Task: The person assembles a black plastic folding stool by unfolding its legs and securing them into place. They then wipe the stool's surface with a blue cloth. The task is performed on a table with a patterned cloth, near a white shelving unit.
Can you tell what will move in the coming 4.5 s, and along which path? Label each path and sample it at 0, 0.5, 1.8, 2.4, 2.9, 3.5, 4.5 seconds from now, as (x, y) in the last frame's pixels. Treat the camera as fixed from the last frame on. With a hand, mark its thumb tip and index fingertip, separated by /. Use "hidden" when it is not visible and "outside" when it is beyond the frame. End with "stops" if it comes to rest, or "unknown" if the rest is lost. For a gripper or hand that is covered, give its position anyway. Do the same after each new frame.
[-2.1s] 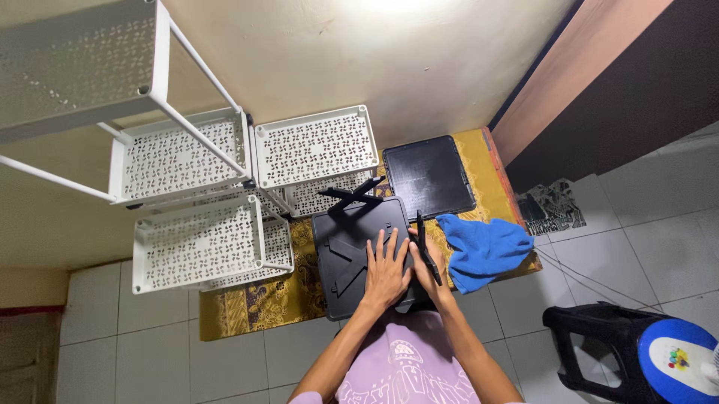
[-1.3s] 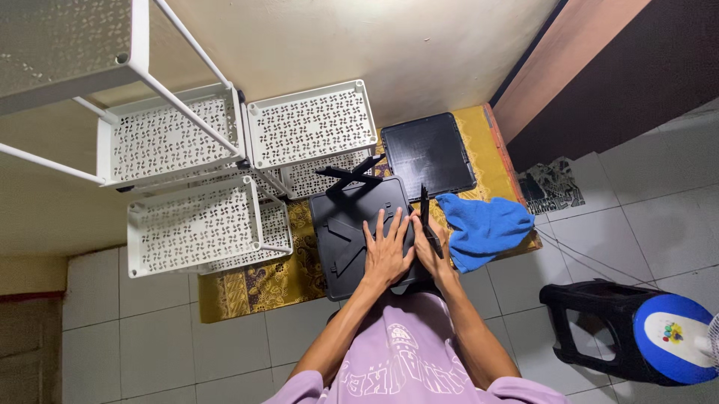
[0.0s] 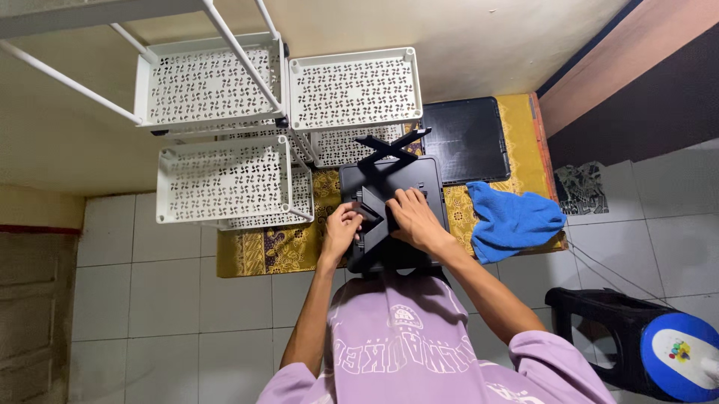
left hand: (361, 217)/(360, 206) (358, 207)/(349, 190) (368, 168)/(361, 154) (367, 166)/(361, 160) (366, 166)/(360, 161) (363, 167)/(364, 157) (417, 163)/(403, 154)
right hand: (394, 236)/(388, 205) (388, 235)/(379, 196) (392, 159)/(401, 138) (376, 153)/(388, 152) (380, 146)/(389, 150) (384, 160)/(391, 139) (426, 155)/(425, 151)

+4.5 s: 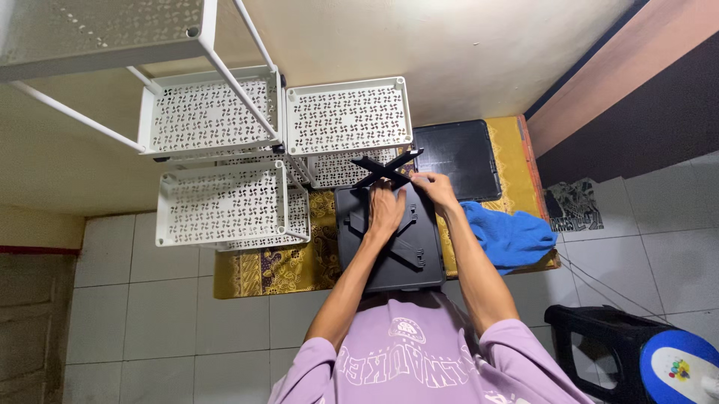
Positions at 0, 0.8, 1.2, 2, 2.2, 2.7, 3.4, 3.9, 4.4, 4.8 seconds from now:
black X-shaped leg brace: (385, 171) (383, 171) (387, 173) (390, 169) (390, 168) (388, 164) (387, 210) (382, 233) stops
left hand: (404, 188)/(390, 179) (400, 172)/(394, 179) (402, 177)/(397, 182) (435, 145)/(419, 152) (437, 146)/(420, 150) (442, 143)/(422, 142) (363, 204)/(357, 212) (362, 263)/(359, 242) (363, 267)/(362, 246) (371, 266)/(358, 242)
right hand: (414, 179)/(412, 174) (415, 177)/(418, 188) (415, 177)/(413, 180) (415, 177)/(410, 184) (415, 176)/(409, 183) (422, 172)/(419, 180) (412, 257)/(402, 217) (399, 258)/(400, 236) stops

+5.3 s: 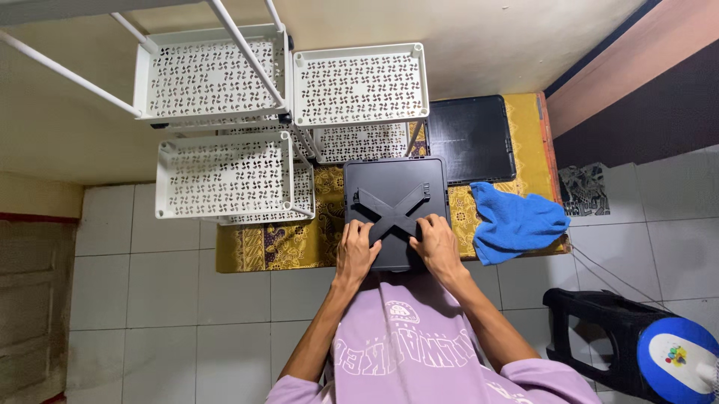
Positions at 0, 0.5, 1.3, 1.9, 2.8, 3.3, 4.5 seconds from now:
black plastic stool body with square panels: (397, 213) (397, 213) (397, 213) (398, 215) (396, 216) (394, 219) (413, 218)
black X-shaped leg brace: (392, 218) (380, 172) (361, 95) stops
black X-shaped leg brace: (392, 215) (380, 170) (361, 92) stops
black X-shaped leg brace: (392, 219) (380, 173) (361, 96) stops
left hand: (379, 242)/(370, 225) (363, 202)/(352, 179) (345, 120)/(334, 100) (356, 213)/(336, 193) (357, 230)/(340, 209) (336, 220)/(337, 208) (373, 220)/(367, 199)
right hand: (412, 239)/(418, 220) (405, 197)/(411, 175) (379, 114)/(386, 96) (444, 189)/(447, 175) (442, 223)/(451, 204) (439, 224)/(447, 205) (372, 246)/(377, 195)

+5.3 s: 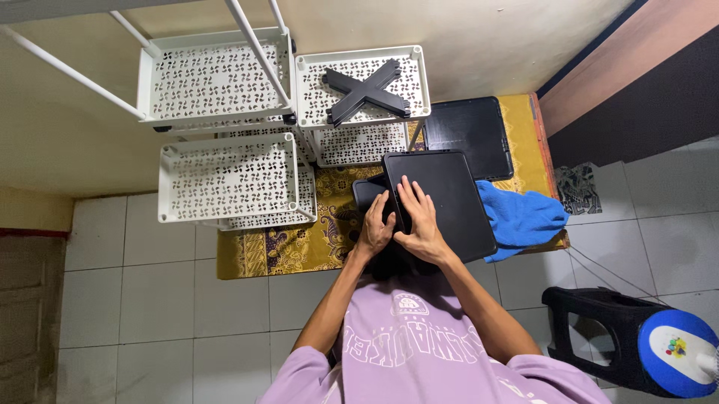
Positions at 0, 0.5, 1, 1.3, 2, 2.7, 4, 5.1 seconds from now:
black plastic stool body with square panels: (429, 210) (429, 210) (429, 202) (429, 202) (430, 204) (432, 209) (413, 209) (402, 213)
left hand: (395, 212)/(386, 191) (396, 211)/(387, 189) (404, 241)/(396, 211) (416, 243)/(401, 212) (398, 203)/(391, 173) (403, 207)/(393, 182) (367, 205)/(361, 187) (383, 163)/(366, 156)
right hand: (399, 236)/(399, 184) (400, 236)/(400, 183) (403, 212)/(413, 163) (403, 212)/(410, 162) (398, 222)/(404, 170) (405, 230)/(406, 178) (365, 227)/(373, 184) (408, 168)/(405, 155)

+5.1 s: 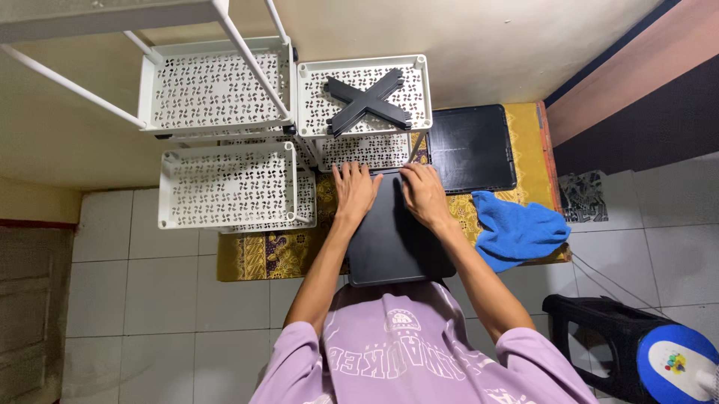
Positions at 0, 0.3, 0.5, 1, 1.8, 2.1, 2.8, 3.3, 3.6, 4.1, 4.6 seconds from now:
black plastic stool body with square panels: (399, 227) (401, 228) (402, 235) (411, 262) (420, 246) (419, 253) (437, 246) (443, 238) (428, 234) (419, 237) (431, 222)
left hand: (381, 175)/(364, 168) (380, 181)/(363, 170) (381, 182)/(367, 178) (403, 200)/(394, 203) (393, 198)/(394, 192) (383, 185)/(390, 200) (394, 173)/(401, 195) (401, 159)/(407, 186) (420, 153)/(418, 176) (422, 153)/(427, 152) (325, 211)/(336, 204)
right hand: (405, 183)/(402, 170) (404, 184)/(402, 171) (410, 186)/(407, 173) (425, 209)/(399, 195) (400, 240)/(393, 202) (400, 254)/(394, 215) (409, 248)/(414, 208) (419, 224)/(421, 186) (428, 215)/(436, 181) (446, 204)/(451, 174) (497, 194)/(501, 166)

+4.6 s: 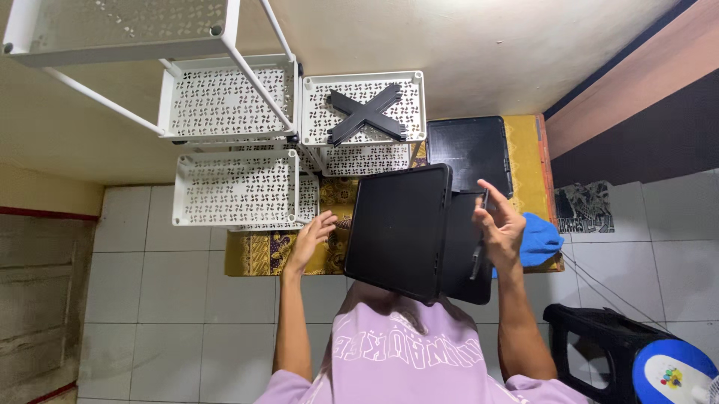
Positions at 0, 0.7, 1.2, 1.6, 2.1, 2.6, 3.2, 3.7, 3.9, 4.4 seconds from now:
black plastic stool body with square panels: (413, 233) (434, 228) (439, 226) (443, 226) (425, 229) (391, 236) (394, 248) stops
left hand: (318, 217)/(330, 211) (356, 232)/(370, 227) (364, 249)/(377, 226) (419, 270)/(410, 264) (435, 255)/(397, 191) (413, 255)/(407, 181) (390, 242)/(412, 196) (391, 237)/(413, 198) (397, 255)/(413, 198) (428, 226)/(423, 189)
right hand: (476, 209)/(483, 181) (526, 206)/(514, 187) (534, 218)/(520, 198) (529, 232)/(517, 218) (482, 249)/(480, 237) (473, 232)/(477, 217) (426, 238)/(427, 194) (427, 238)/(425, 195) (428, 239)/(430, 195) (429, 235)/(432, 194)

